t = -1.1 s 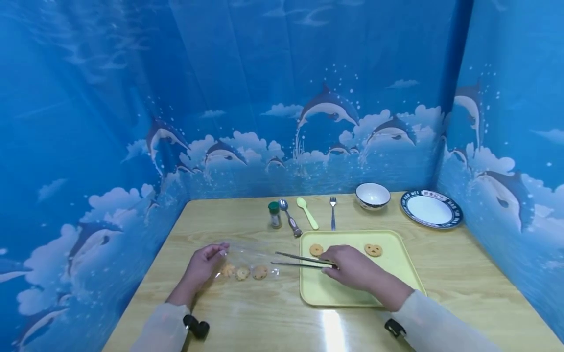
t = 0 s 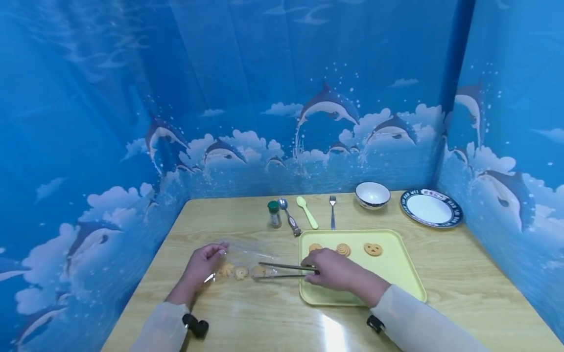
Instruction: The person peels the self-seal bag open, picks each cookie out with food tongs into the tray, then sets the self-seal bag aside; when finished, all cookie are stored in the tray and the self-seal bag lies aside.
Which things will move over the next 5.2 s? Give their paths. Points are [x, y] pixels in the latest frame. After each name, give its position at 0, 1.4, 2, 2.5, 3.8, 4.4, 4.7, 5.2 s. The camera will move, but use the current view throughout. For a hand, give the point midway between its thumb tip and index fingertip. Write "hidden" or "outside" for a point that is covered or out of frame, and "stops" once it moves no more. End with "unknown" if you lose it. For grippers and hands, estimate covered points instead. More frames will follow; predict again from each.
metal food tongs: [291, 271] [348, 275] [354, 281] [355, 283] [303, 262] [276, 264] [274, 262] [272, 272]
round speckled cookie: [257, 272] [312, 267] [319, 272] stops
right hand: [302, 274] [362, 281] [369, 288] [369, 290] [317, 267] [289, 265] [286, 265] [284, 273]

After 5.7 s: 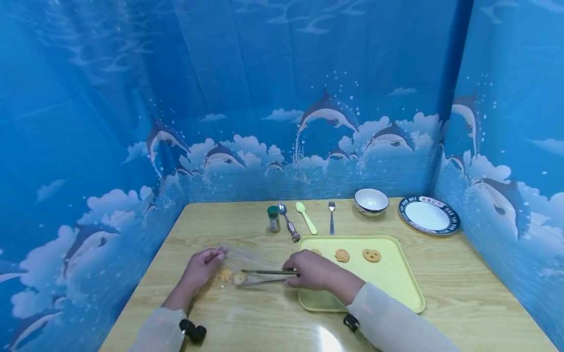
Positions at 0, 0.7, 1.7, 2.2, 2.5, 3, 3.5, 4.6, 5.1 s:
metal food tongs: [271, 277] [278, 269] [355, 271] [385, 286] [384, 290] [384, 293] [368, 283] [303, 267] [280, 267]
pale scalloped cookie: [240, 278] [244, 268] [318, 260] [347, 272] [347, 277] stops
right hand: [283, 278] [287, 271] [369, 279] [402, 297] [402, 300] [402, 304] [384, 293] [315, 272] [292, 270]

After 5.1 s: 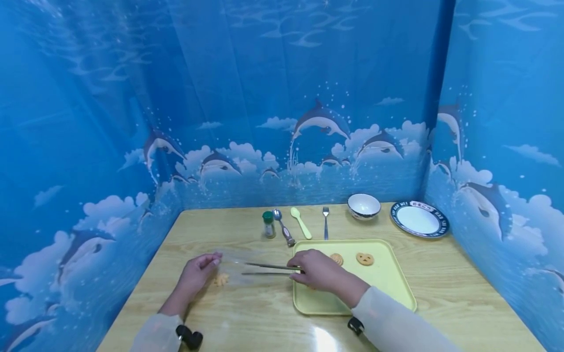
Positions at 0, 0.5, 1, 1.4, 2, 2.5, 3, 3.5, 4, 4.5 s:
metal food tongs: [275, 270] [256, 274] [252, 277] [254, 277] [288, 270] [348, 271] [395, 283] [407, 288] [408, 289] [410, 285]
golden leaf-shaped cookie: [221, 280] [221, 280] [221, 280] [224, 279] [256, 268] [314, 261] [356, 271] [368, 276] [368, 278] [370, 281]
right hand: [287, 273] [268, 275] [262, 279] [265, 278] [301, 274] [363, 276] [411, 293] [425, 301] [426, 302] [428, 297]

